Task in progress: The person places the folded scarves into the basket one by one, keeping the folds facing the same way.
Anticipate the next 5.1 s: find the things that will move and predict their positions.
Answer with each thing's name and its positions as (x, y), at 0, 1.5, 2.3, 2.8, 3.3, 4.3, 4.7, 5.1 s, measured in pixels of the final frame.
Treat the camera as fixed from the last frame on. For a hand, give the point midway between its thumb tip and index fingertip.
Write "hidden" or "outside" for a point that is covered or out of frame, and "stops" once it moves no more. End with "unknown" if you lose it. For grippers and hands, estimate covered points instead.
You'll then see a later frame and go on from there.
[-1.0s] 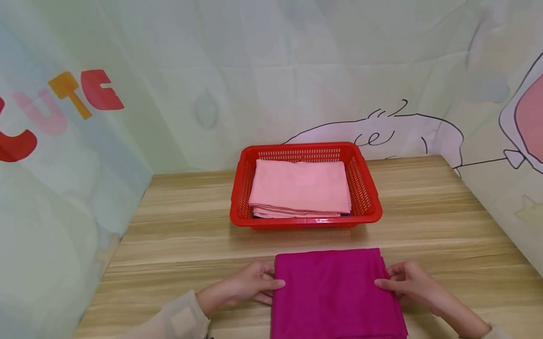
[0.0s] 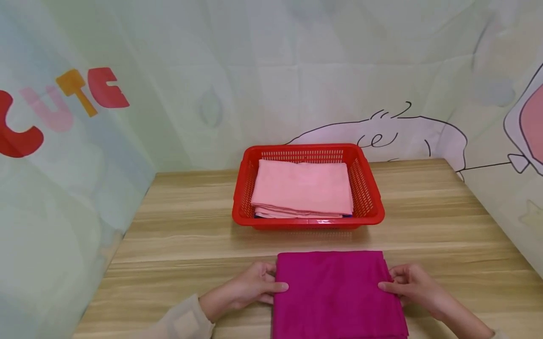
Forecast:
folded magenta scarf: (336, 297) (337, 293) (336, 289) (332, 285) (329, 280) (326, 270) (324, 263) (322, 255)
left hand: (279, 279) (278, 273) (273, 267) (269, 262) (264, 256) (262, 243) (259, 237) (258, 231)
right hand: (371, 285) (385, 280) (380, 276) (388, 269) (383, 261) (374, 250) (372, 242) (369, 235)

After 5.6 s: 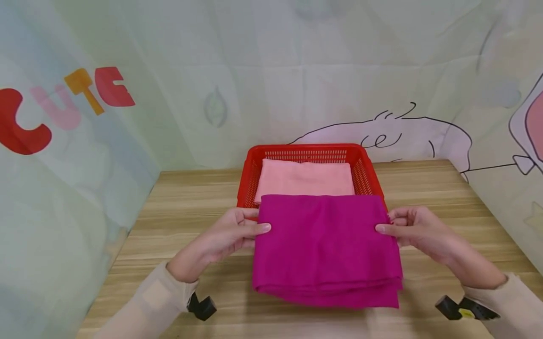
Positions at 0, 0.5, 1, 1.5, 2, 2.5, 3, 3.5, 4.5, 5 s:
folded magenta scarf: (327, 248) (328, 240) (328, 231) (325, 219) (321, 210) (319, 201) (316, 191) (315, 184) (315, 175) (313, 172)
left hand: (264, 222) (265, 214) (265, 206) (263, 196) (259, 189) (253, 178) (251, 170) (252, 165) (261, 158) (259, 154)
right hand: (369, 228) (371, 220) (371, 213) (368, 199) (360, 191) (356, 183) (349, 173) (347, 167) (346, 156) (344, 153)

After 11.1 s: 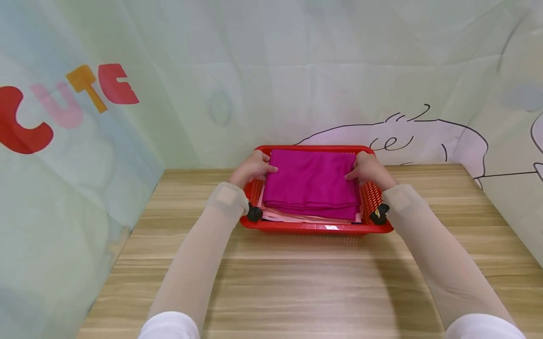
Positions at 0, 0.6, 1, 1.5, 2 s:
left hand: (264, 164) (264, 162) (265, 159) (263, 154) (264, 151)
right hand: (338, 177) (339, 175) (340, 172) (340, 164) (344, 153)

